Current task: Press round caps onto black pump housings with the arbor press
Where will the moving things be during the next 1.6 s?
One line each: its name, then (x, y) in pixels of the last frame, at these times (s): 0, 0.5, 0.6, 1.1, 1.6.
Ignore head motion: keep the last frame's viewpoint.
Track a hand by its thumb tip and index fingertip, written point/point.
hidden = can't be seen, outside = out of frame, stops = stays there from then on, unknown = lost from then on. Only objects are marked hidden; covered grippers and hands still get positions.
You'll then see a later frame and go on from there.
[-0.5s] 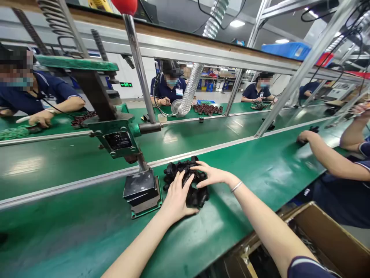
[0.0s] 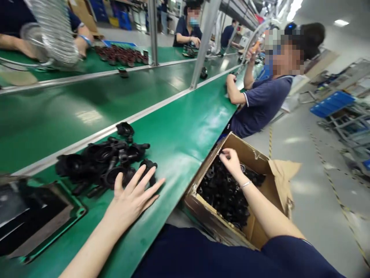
small handful of black plastic caps: hidden hidden (208, 177) (207, 176) (241, 167)
left hand: (156, 192)/(163, 178) (175, 189)/(181, 174) (179, 191)/(185, 178) (166, 204)/(171, 189) (157, 208)/(163, 192)
right hand: (220, 153)/(222, 149) (204, 182)/(207, 173) (204, 178)/(207, 172) (206, 175)/(207, 172) (232, 168)/(235, 159)

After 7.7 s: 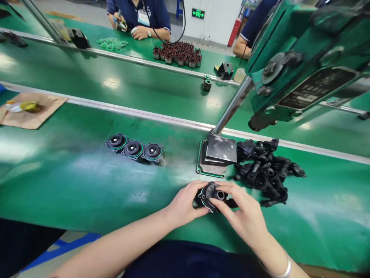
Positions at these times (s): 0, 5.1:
round black cap with spout: (216, 195) (299, 162)
left hand: (209, 209)/(209, 185) (243, 163)/(238, 132)

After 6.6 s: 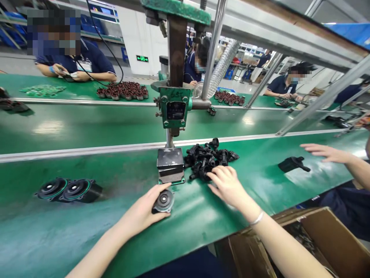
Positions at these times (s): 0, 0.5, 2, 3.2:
black pump housing: (164, 201) (172, 202) (164, 208) (161, 209)
round black cap with spout: hidden (206, 192) (175, 201) (176, 203)
left hand: (165, 210)/(168, 185) (177, 213)/(171, 185) (178, 220)/(174, 193) (177, 219)/(175, 192)
right hand: (214, 180)/(213, 171) (208, 201)/(207, 199) (172, 207)/(177, 197) (173, 208)/(177, 197)

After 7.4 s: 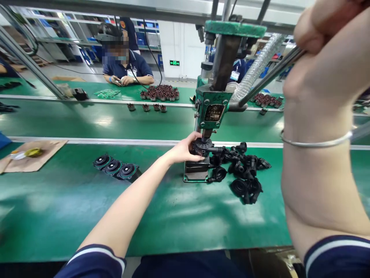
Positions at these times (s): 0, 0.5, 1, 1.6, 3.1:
black pump housing: (200, 152) (209, 202) (304, 186) (321, 178) hidden
round black cap with spout: (203, 144) (213, 200) (319, 183) (333, 175) hidden
black pump housing: (129, 172) (129, 172) (134, 176) (191, 196) (192, 197)
round black cap with spout: hidden hidden hidden (241, 186) (201, 194)
left hand: (204, 159)/(204, 140) (221, 204)/(218, 184) (145, 178)/(148, 157) (193, 205)/(197, 182) (204, 211)/(199, 186)

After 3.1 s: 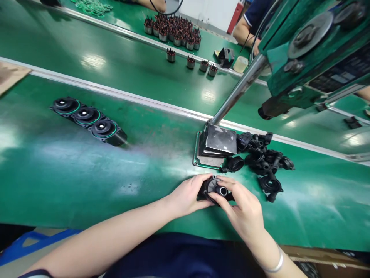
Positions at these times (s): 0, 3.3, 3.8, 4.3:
black pump housing: (205, 190) (244, 140) (241, 142) hidden
round black cap with spout: (218, 189) (248, 126) (243, 129) hidden
left hand: (214, 205)/(213, 176) (244, 147)/(244, 119) (243, 150)/(243, 121) unknown

